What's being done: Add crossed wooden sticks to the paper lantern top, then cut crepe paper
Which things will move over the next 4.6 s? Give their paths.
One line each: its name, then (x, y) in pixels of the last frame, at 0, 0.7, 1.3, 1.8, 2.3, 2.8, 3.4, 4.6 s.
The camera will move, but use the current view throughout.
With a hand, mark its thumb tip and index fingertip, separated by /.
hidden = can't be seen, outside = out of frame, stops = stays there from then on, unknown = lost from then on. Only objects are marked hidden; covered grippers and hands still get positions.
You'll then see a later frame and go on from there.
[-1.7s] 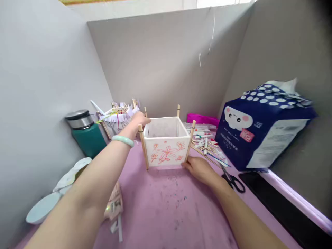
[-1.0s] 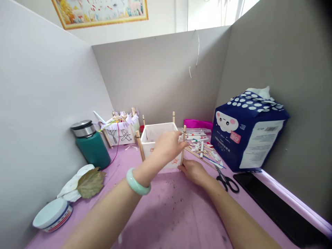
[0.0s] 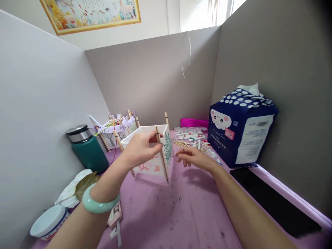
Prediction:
paper lantern with wooden corner posts: (148, 152) (156, 149) stops
left hand: (161, 146)/(165, 140) (146, 150)/(152, 143) (148, 149)/(149, 153) (151, 152)/(149, 153) (153, 153)/(149, 157) (153, 153)/(149, 156) (155, 156)/(154, 152) (128, 141)/(130, 141)
right hand: (177, 157)/(175, 158) (179, 143)/(178, 140) (176, 130)/(174, 130) (177, 131)/(175, 131) (177, 134)/(174, 133) (179, 134)/(174, 132) (177, 135)/(173, 131) (175, 146)/(173, 148)

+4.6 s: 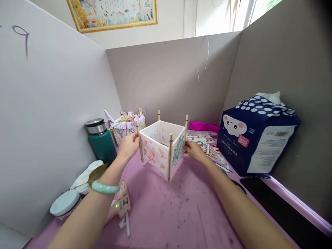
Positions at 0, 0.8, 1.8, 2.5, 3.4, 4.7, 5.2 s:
paper lantern with wooden corner posts: (163, 147) (167, 148) (170, 147) stops
left hand: (140, 137)/(142, 138) (149, 157)/(150, 158) (152, 159)/(151, 162) (150, 164)/(151, 168) (178, 216)/(178, 227) (183, 237)/(186, 245) (166, 244)/(170, 248)
right hand: (184, 147)/(181, 148) (181, 169)/(183, 172) (186, 168)/(186, 168) (185, 168)/(185, 168) (187, 172)/(189, 174) (166, 183)/(159, 181) (153, 208)/(146, 201)

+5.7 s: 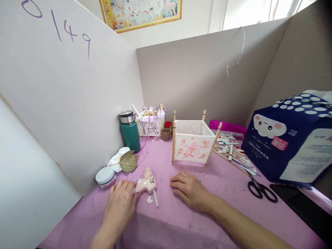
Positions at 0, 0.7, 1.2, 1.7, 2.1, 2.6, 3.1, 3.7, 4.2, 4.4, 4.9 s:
pink hot glue gun: (146, 183) (137, 165) (142, 162) (147, 158) (152, 154) stops
left hand: (134, 191)/(136, 188) (157, 157)/(157, 158) (174, 119)/(174, 123) (175, 119)/(174, 119) (169, 130)/(168, 127) (168, 139)/(170, 137) (172, 150)/(173, 154) (173, 155)/(174, 159) (175, 157)/(174, 160) (174, 157)/(173, 160) (174, 160)/(172, 164)
right hand: (175, 190)/(171, 189) (178, 193)/(175, 194) (208, 161)/(210, 155) (212, 155)/(209, 155) (212, 147)/(210, 147) (204, 158)/(206, 164) (207, 163)/(211, 168) (209, 169)/(211, 171) (211, 167)/(211, 171) (210, 167)/(212, 171) (209, 170)/(208, 170)

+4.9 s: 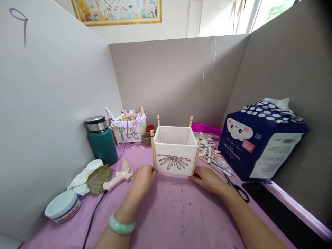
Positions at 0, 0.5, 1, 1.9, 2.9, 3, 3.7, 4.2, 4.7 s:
left hand: (154, 171)/(153, 174) (156, 166)/(155, 163) (155, 160)/(156, 162) (154, 158)/(155, 156) (154, 160)/(155, 160) (154, 160)/(155, 161) (142, 131)/(144, 134) (163, 126)/(159, 127) (154, 124)/(155, 128)
right hand: (190, 177)/(189, 178) (191, 175)/(195, 174) (193, 165)/(197, 171) (194, 163)/(197, 168) (192, 123)/(192, 127) (187, 125)/(189, 127) (187, 125)/(187, 128) (186, 128)/(186, 129) (189, 125)/(187, 130)

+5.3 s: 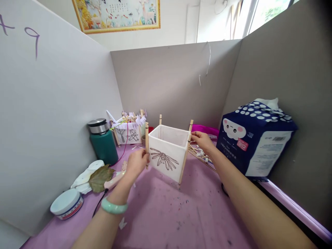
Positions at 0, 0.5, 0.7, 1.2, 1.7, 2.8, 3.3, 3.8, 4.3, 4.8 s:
paper lantern with wooden corner posts: (168, 152) (170, 151) (170, 151) (168, 149) (168, 150) (159, 146) (162, 147) (170, 148) (174, 148) (174, 147)
left hand: (148, 155)/(150, 156) (148, 153)/(149, 150) (156, 179)/(154, 176) (151, 168)/(150, 169) (149, 168)/(149, 168) (147, 163)/(146, 165) (148, 166)/(148, 167) (152, 168)/(152, 169) (155, 168)/(155, 167) (154, 152)/(149, 145)
right hand: (189, 136)/(188, 136) (194, 151)/(192, 149) (189, 165)/(188, 163) (185, 168)/(185, 167) (184, 170)/(185, 168) (181, 171)/(180, 169) (183, 171)/(183, 172) (187, 170)/(187, 171) (189, 169)/(189, 170) (189, 161)/(189, 158)

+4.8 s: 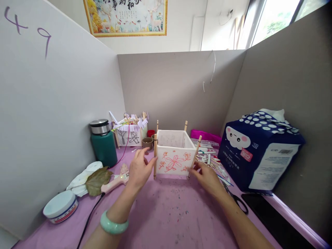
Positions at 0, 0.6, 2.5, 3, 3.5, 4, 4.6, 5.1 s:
left hand: (155, 157)/(149, 149) (158, 144)/(158, 147) unknown
right hand: (190, 168)/(190, 165) (195, 146)/(193, 147) (199, 156)/(194, 164) (187, 166)/(188, 171) (188, 167)/(188, 171) (195, 147)/(194, 149) (201, 149)/(195, 149) (186, 174)/(183, 173)

